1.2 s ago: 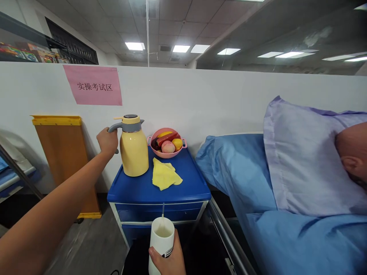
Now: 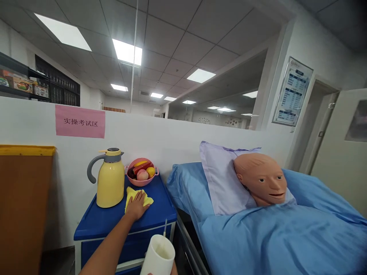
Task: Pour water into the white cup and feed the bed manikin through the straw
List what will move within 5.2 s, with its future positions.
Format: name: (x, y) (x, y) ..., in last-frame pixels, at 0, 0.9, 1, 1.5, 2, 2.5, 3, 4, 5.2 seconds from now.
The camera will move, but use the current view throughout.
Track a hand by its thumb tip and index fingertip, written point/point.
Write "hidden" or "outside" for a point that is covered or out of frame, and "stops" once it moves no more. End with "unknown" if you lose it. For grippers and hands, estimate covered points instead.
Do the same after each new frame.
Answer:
white cup with straw: hidden outside outside (299, 225) (295, 221) (306, 230) (308, 232) stops
yellow cloth: (138, 199) (222, 252) (235, 252) (253, 212) (251, 213) (255, 216) stops
left hand: (149, 205)/(145, 194) (216, 237)/(218, 237) (228, 236)/(231, 237) (246, 207)/(249, 207) (251, 212)/(249, 211) (257, 217)/(249, 210) (258, 217)/(250, 211) (260, 219)/(249, 210) (261, 217)/(253, 212)

